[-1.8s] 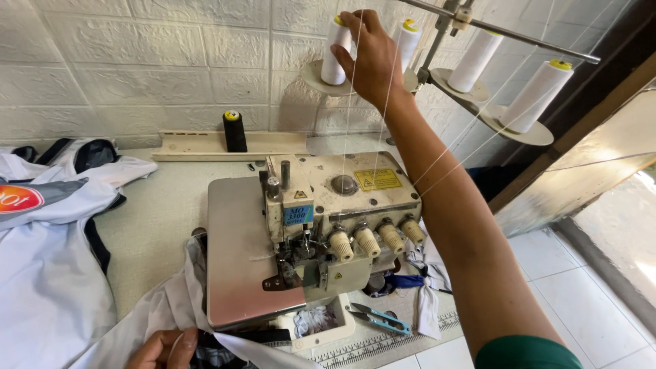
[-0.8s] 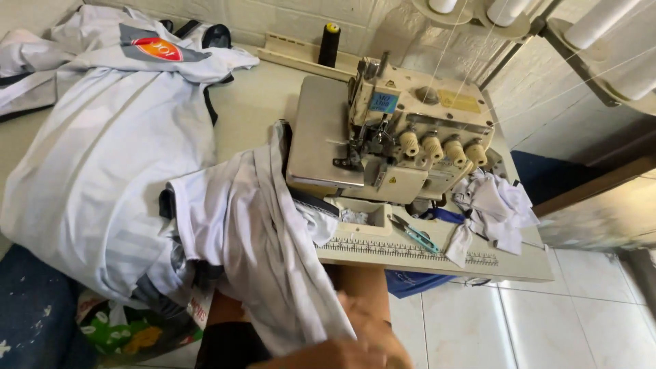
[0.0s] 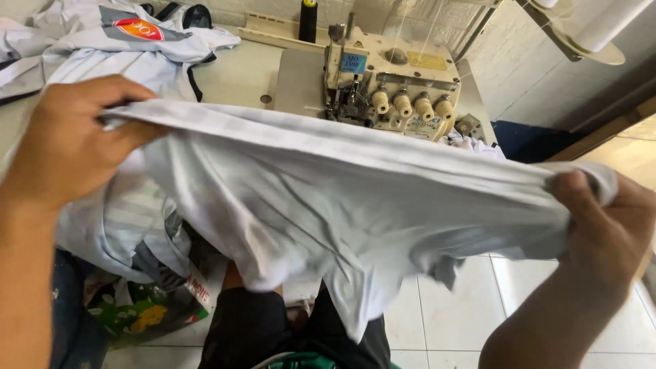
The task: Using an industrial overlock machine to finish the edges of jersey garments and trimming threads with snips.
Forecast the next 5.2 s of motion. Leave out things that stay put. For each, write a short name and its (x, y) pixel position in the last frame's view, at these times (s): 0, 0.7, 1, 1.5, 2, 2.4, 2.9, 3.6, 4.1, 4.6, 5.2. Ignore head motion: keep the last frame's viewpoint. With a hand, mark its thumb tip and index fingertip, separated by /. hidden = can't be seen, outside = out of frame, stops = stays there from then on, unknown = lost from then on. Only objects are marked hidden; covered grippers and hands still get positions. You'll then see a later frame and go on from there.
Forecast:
white and gray jersey with black trim: (343, 200) (291, 309) (293, 306) (287, 287) (228, 128) (240, 140) (251, 133) (260, 117) (267, 144) (246, 106) (247, 141)
left hand: (170, 136)/(169, 119) (260, 245)/(255, 231) (260, 262)/(262, 252) (249, 281)/(248, 262) (201, 60)/(208, 16) (330, 126)/(325, 127) (330, 116)/(325, 112) (331, 105)/(328, 104) (306, 126)/(300, 103) (219, 75)/(201, 54) (295, 198)/(296, 190)
right hand: (562, 183)/(565, 194) (321, 254)/(315, 251) (286, 231)/(288, 232) (277, 221)/(279, 226) (321, 81)/(321, 88) (339, 137)/(337, 141) (339, 126)/(348, 152) (344, 120)/(358, 144) (333, 153)/(348, 168) (325, 163)/(331, 183) (325, 186)/(327, 196)

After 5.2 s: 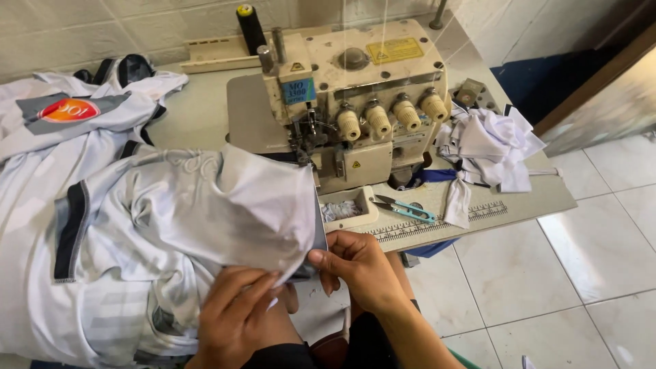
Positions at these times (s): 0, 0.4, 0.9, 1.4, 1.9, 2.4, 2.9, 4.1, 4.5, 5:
white and gray jersey with black trim: (195, 236) (193, 240) (200, 236) (186, 238) (186, 233) (179, 235) (159, 242) (160, 238) (183, 229) (224, 223)
turquoise thread snips: (405, 209) (405, 209) (405, 209) (405, 209) (405, 209) (405, 209) (402, 200) (375, 195) (391, 211) (394, 215)
left hand: (275, 287)/(274, 276) (309, 306)/(309, 289) (333, 301)/(323, 279) (293, 204)/(295, 177) (291, 184)/(281, 155) (269, 124)/(273, 105) (259, 138)/(261, 136) (232, 152)/(240, 157) (340, 201)/(342, 189) (168, 246)/(171, 235)
right hand: (310, 255)/(316, 264) (322, 246)/(324, 268) (314, 255)/(325, 270) (319, 254)/(329, 273) (311, 230)/(315, 247) (308, 205)/(302, 208) (396, 205)/(397, 203) (331, 196)/(342, 178) (364, 214)/(375, 194) (312, 245)/(325, 259)

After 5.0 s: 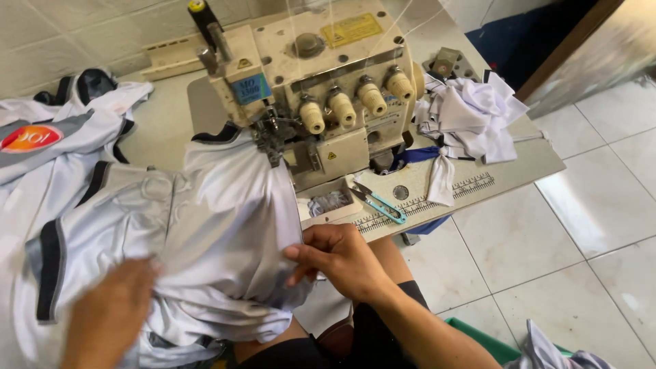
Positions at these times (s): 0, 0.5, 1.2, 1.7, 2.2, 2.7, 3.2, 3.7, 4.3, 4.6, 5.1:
white and gray jersey with black trim: (190, 241) (123, 265) (129, 254) (154, 250) (141, 257) (134, 257) (138, 262) (151, 253) (126, 261) (128, 249) (120, 255)
left hand: (141, 270)/(145, 258) (228, 211)/(211, 177) (237, 155)/(209, 116) (261, 290)/(256, 279) (294, 320)/(271, 307) (237, 328)/(242, 319) (293, 326)/(287, 321) (302, 322)/(295, 318) (217, 208)/(189, 176) (235, 176)/(188, 135) (218, 128)/(189, 87)
right hand: (283, 251)/(299, 264) (279, 264)/(282, 275) (272, 217)/(273, 218) (285, 293)/(317, 299) (285, 299)/(292, 311) (285, 309)/(285, 321) (293, 304)/(297, 325) (296, 298)/(316, 321) (299, 301)/(326, 319) (295, 283)/(309, 300) (270, 227)/(291, 246)

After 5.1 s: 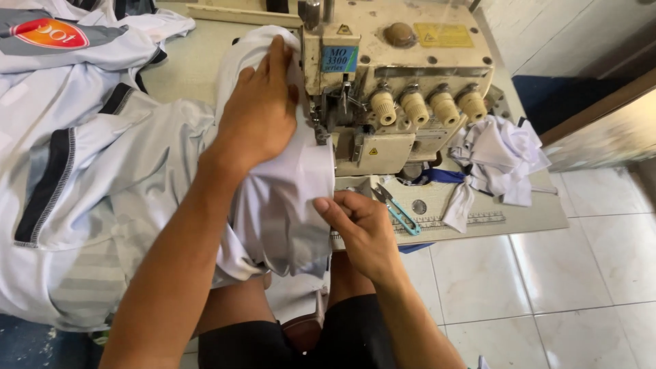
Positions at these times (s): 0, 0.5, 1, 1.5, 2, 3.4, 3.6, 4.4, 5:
white and gray jersey with black trim: (184, 184) (194, 194) (167, 266) (150, 302) (183, 243) (217, 228) (220, 219) (219, 173) (179, 180)
left hand: (293, 87)/(280, 35) (272, 290)/(262, 264) outside outside (307, 352)/(326, 327) (98, 324)/(69, 275) (107, 310)/(76, 263) (117, 164)/(105, 129) (309, 192)/(319, 181)
right hand: (319, 202)/(333, 227) (302, 307)/(334, 326) outside outside (330, 352)/(301, 328) outside outside (341, 246)/(329, 246) (334, 231)/(326, 227)

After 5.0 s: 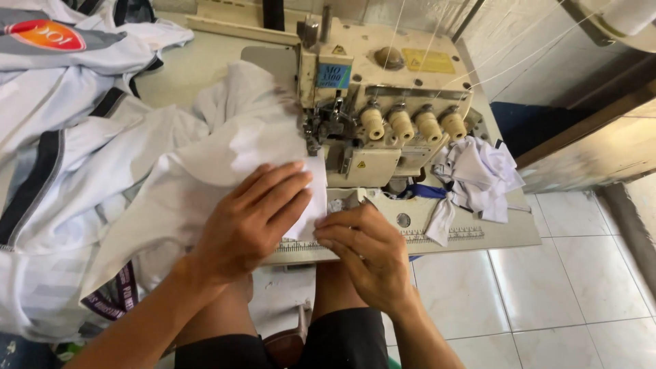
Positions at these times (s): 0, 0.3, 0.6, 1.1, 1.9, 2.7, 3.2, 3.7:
white and gray jersey with black trim: (174, 184) (163, 175) (142, 180) (120, 192) (107, 204) (187, 259) outside outside
turquoise thread snips: (366, 201) (368, 203) (370, 206) (373, 210) (304, 150) (404, 214) stops
left hand: (299, 201)/(309, 190) (266, 186)/(305, 171) (253, 167)/(297, 140) (254, 138)/(272, 111) (227, 129)/(233, 144) (295, 314)/(316, 318) outside/(192, 354) outside
right hand: (323, 238)/(315, 234) (322, 215)/(314, 213) (313, 175)/(309, 169) (351, 214)/(353, 192) (298, 167)/(304, 149) (357, 269)/(347, 260) unknown

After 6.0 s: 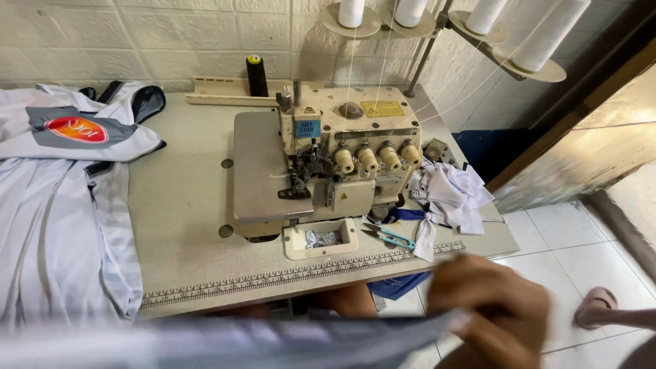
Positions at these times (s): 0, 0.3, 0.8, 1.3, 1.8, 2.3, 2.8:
white and gray jersey with black trim: (236, 343) (217, 276) (201, 255) (213, 238) (222, 230) (235, 241) (197, 235)
left hand: (43, 267)/(3, 258) (191, 212)/(201, 171) (290, 215)/(290, 213) (294, 183)/(289, 178) (292, 174)/(289, 172) (258, 220)/(247, 188) unknown
right hand: (442, 316)/(434, 299) (295, 237)/(292, 229) (307, 218)/(306, 223) (307, 189)/(315, 209) (311, 180)/(328, 204) (310, 226)/(322, 248) (289, 249)/(307, 261)

